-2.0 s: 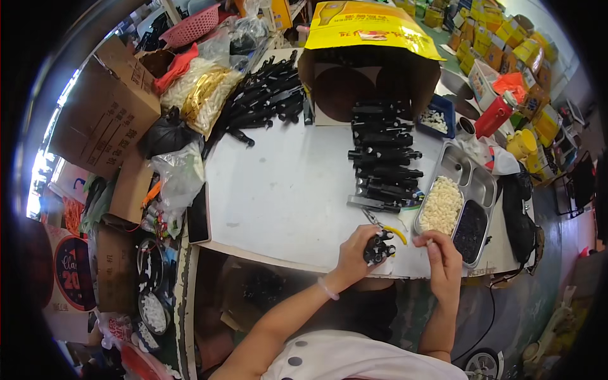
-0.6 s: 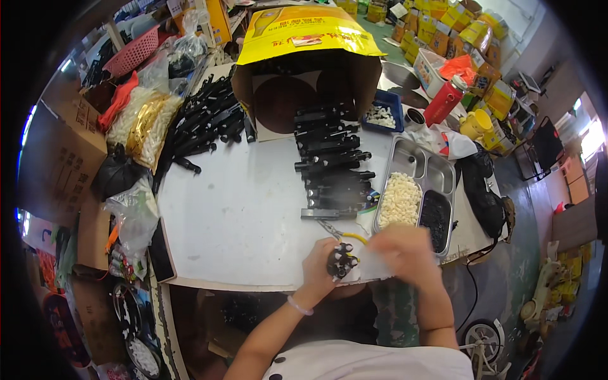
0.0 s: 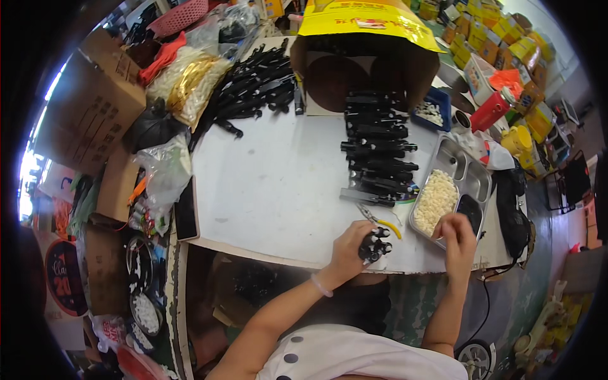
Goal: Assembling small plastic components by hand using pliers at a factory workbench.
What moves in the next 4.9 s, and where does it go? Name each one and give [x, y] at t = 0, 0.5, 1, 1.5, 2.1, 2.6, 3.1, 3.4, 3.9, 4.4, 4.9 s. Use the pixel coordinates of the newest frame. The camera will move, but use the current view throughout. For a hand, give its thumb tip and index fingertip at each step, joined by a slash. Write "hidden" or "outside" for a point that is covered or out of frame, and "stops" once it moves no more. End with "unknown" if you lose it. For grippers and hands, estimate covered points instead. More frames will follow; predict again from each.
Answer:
right hand: [446, 223]/[438, 223] [369, 265]/[376, 255] [377, 266]/[380, 251] [390, 274]/[387, 265] [391, 267]/[388, 254] [394, 268]/[385, 256] [391, 271]/[387, 262] [389, 278]/[386, 268] [386, 270]/[385, 263] [383, 275]/[382, 265] unknown

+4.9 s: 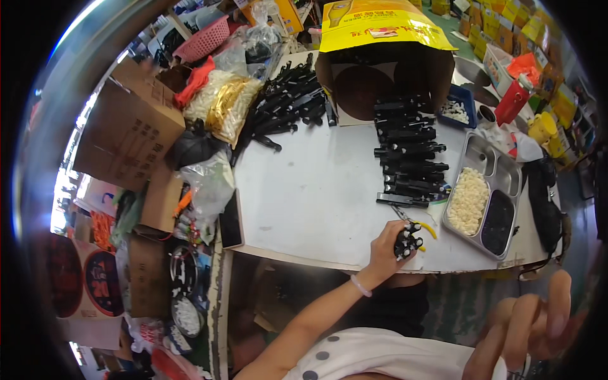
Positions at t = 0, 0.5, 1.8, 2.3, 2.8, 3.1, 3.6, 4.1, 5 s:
bundle of black plastic tubes: [408, 240] [413, 116] hidden hidden hidden hidden hidden hidden hidden
bundle of black plastic tubes: hidden hidden hidden [306, 97] [318, 130] [309, 168] [322, 169] [340, 222] [324, 219]
left hand: [415, 246]/[405, 224] [410, 130]/[408, 102] [329, 121]/[313, 88] [319, 119]/[304, 97] [318, 145]/[314, 124] [306, 189]/[307, 159] [311, 184]/[314, 156] [348, 231]/[324, 194] [319, 231]/[308, 202]

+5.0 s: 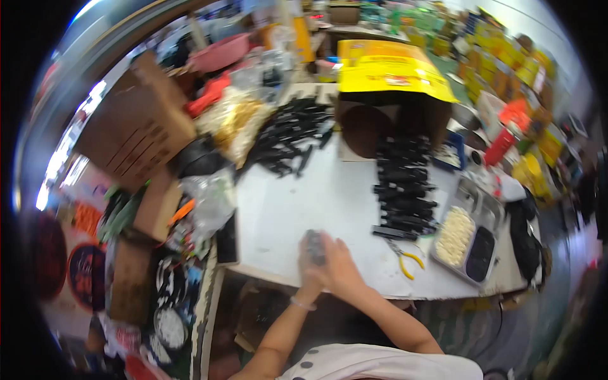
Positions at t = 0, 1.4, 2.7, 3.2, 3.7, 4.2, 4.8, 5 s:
bundle of black plastic tubes: [314, 248] [384, 288] [395, 286] [398, 287] [398, 286] [399, 287] stops
left hand: [306, 259]/[299, 231] [391, 289]/[388, 268] [404, 295]/[398, 267] [406, 295]/[400, 266] [409, 298]/[399, 267] [402, 295]/[401, 267] stops
right hand: [305, 273]/[322, 233] [469, 263]/[472, 259] [416, 274]/[413, 266] [416, 278]/[412, 269] [428, 273]/[411, 272] [459, 263]/[452, 257] [472, 259]/[473, 255] [472, 258]/[473, 254]

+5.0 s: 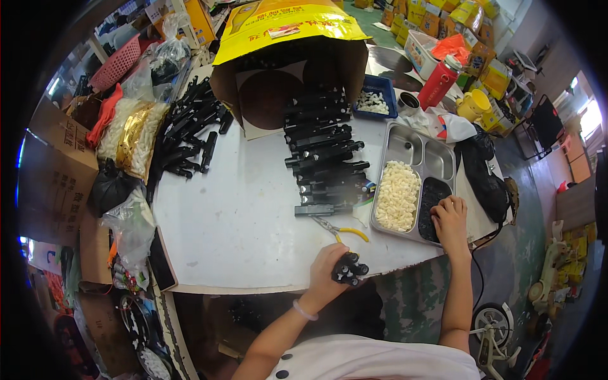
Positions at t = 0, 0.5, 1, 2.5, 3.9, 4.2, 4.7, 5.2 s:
right hand: [434, 217]/[435, 212] [427, 220]/[428, 215] [376, 272]/[375, 268] [403, 253]/[407, 247] [414, 236]/[417, 233] [360, 272]/[359, 265] [355, 267]/[350, 257] [353, 269]/[351, 261]

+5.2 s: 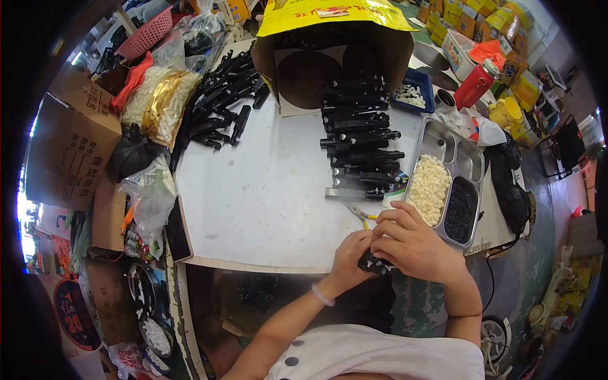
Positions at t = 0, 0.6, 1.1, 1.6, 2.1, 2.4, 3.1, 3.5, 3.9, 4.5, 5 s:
right hand: [380, 257]/[379, 249] [400, 253]/[382, 258] [474, 214]/[472, 207] [452, 221]/[455, 217] [449, 218]/[452, 215] [448, 220]/[452, 217] [448, 223]/[451, 217] [424, 253]/[429, 247] [391, 269]/[390, 264] [397, 273]/[386, 271] [403, 266]/[392, 269]

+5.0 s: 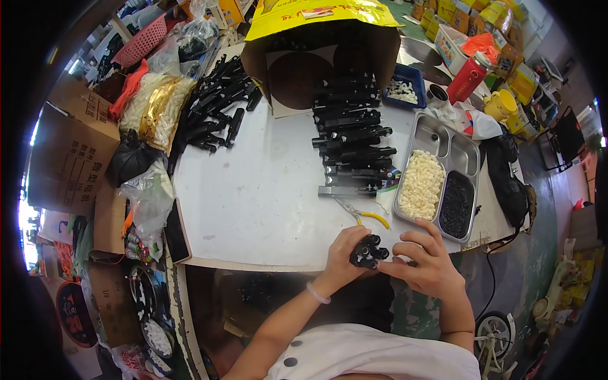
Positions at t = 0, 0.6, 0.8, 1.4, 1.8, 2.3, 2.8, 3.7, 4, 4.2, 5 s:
right hand: [397, 263]/[385, 265] [432, 210]/[434, 205] [417, 212]/[420, 206] [412, 207]/[414, 201] [390, 257]/[393, 251] [388, 259]/[394, 254] [397, 266]/[398, 261] [412, 184]/[418, 180] [421, 190]/[425, 185] [403, 230]/[404, 220] [384, 248]/[383, 236]

